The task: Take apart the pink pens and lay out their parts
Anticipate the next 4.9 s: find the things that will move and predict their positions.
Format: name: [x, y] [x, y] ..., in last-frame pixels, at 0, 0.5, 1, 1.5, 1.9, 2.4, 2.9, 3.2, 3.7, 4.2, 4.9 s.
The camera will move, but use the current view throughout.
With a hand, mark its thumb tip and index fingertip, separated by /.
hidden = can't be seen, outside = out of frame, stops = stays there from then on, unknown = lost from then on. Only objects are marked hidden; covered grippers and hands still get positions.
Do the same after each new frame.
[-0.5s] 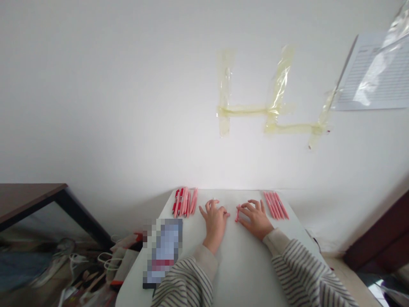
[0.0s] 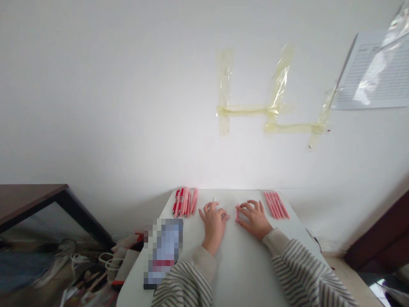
pink pen grip section: hidden hidden hidden [214, 209] [214, 208] [218, 207] [229, 212] [229, 212] [223, 208] stops
white ink refill: [214, 200] [214, 200] [214, 200] [214, 202] [217, 201] [225, 201] [237, 210] [238, 211] [236, 206] stops
left hand: [227, 218]/[227, 216] [223, 216]/[222, 215] [219, 212]/[218, 212] [213, 210]/[212, 210] [211, 210]/[211, 211] [217, 209]/[217, 209] [226, 214]/[227, 213] [225, 214]/[227, 213] [218, 211]/[221, 210] stops
right hand: [238, 220]/[235, 208] [236, 218]/[234, 207] [237, 217]/[234, 205] [244, 216]/[241, 206] [244, 216]/[241, 206] [246, 210]/[243, 203] [245, 210]/[242, 205] [245, 211]/[243, 210] [249, 206]/[247, 205] [250, 205]/[248, 205] [253, 203]/[251, 202]

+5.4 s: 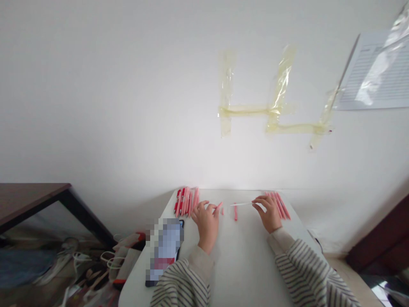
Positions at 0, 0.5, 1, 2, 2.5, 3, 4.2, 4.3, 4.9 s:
white ink refill: [240, 205] [240, 205] [240, 205] [238, 212] [237, 212] [222, 205] stops
left hand: [217, 209]/[217, 209] [212, 210]/[212, 211] [212, 212]/[210, 212] [227, 218]/[229, 215] [227, 217]/[229, 216] [216, 213]/[217, 214] [216, 216]/[215, 212] [215, 215]/[214, 210] [209, 216]/[208, 216]
right hand: [254, 203]/[253, 202] [253, 204]/[251, 204] [252, 204]/[251, 204] [249, 208]/[247, 208] [248, 209]/[246, 207] [248, 208]/[246, 204] [248, 213]/[244, 208] stops

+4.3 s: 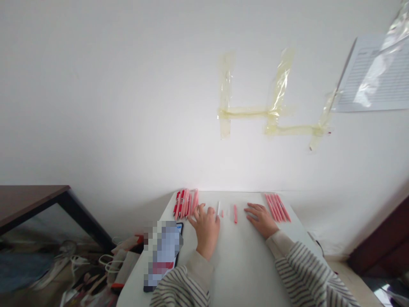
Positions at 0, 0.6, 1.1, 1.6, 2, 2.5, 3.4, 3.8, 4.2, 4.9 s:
pink pen grip section: hidden [211, 212] [223, 212] [231, 217] [232, 218] [233, 218] [234, 218] [233, 217] [217, 209] [209, 211]
left hand: [214, 217]/[214, 213] [208, 218]/[208, 218] [218, 215]/[218, 214] [226, 220]/[226, 218] [226, 220]/[227, 218] [228, 220]/[229, 218] [231, 217]/[231, 216] [229, 218]/[230, 217] [216, 212]/[215, 214] [207, 215]/[206, 214]
right hand: [248, 215]/[244, 210] [248, 216]/[244, 210] [246, 213]/[243, 210] [240, 218]/[238, 215] [240, 218]/[239, 218] [240, 218]/[238, 215] [240, 218]/[239, 219] [242, 216]/[241, 216] stops

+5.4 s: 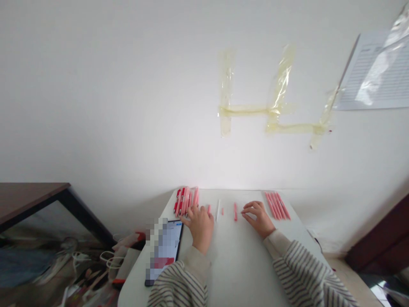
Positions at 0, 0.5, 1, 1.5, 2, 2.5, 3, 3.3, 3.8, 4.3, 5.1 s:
left hand: [207, 214]/[206, 212] [219, 212]/[218, 209] [232, 221]/[233, 217] [232, 221]/[234, 220] [227, 216]/[229, 216] [210, 213]/[212, 213] [210, 213]/[211, 212] [210, 213]/[211, 212] [209, 213]/[212, 212] [223, 217]/[228, 212] [233, 231]/[236, 232]
right hand: [243, 214]/[241, 214] [242, 214]/[241, 214] [239, 218]/[238, 219] [238, 220]/[236, 220] [239, 218]/[236, 212] [246, 212]/[242, 207] [245, 213]/[242, 210] stops

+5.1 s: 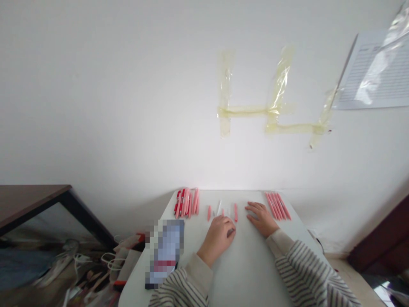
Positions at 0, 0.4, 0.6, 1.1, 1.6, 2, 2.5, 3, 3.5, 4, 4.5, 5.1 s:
white ink refill: [219, 207] [219, 207] [219, 207] [219, 207] [219, 207] [214, 211] [214, 211] [225, 206] [239, 206] [236, 211] stops
left hand: [234, 232]/[238, 233] [235, 232]/[238, 233] [235, 232]/[238, 232] [215, 215]/[218, 215] [211, 212]/[212, 213] [211, 213]/[213, 212] [212, 213]/[212, 212] [211, 212]/[213, 215] [213, 214]/[215, 213] [217, 214]/[219, 214] stops
right hand: [249, 215]/[245, 208] [249, 215]/[245, 208] [249, 215]/[245, 208] [247, 206]/[242, 203] [227, 202]/[221, 201] [222, 204]/[219, 205] [221, 204]/[221, 206] [240, 197]/[237, 199] [251, 208]/[248, 209] [246, 212]/[244, 213] stops

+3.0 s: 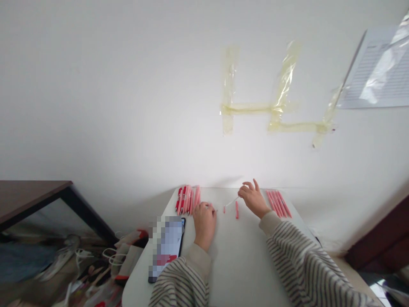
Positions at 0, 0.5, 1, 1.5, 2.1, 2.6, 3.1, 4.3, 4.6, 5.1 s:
pink pen grip section: hidden hidden hidden hidden hidden hidden hidden [211, 207] [218, 206] [222, 208]
white ink refill: [231, 202] [242, 203] [238, 209] [237, 210] [237, 210] [237, 210] [236, 212] [239, 207] stops
left hand: [213, 209]/[215, 212] [215, 212]/[216, 210] [219, 212]/[220, 211] [221, 212]/[222, 212] [221, 212]/[222, 212] [222, 212]/[223, 212] [223, 213]/[226, 212] [210, 211]/[209, 209] [214, 210]/[216, 208] [217, 211]/[219, 209]
right hand: [242, 195]/[239, 197] [252, 206]/[249, 207] [248, 210]/[245, 211] stops

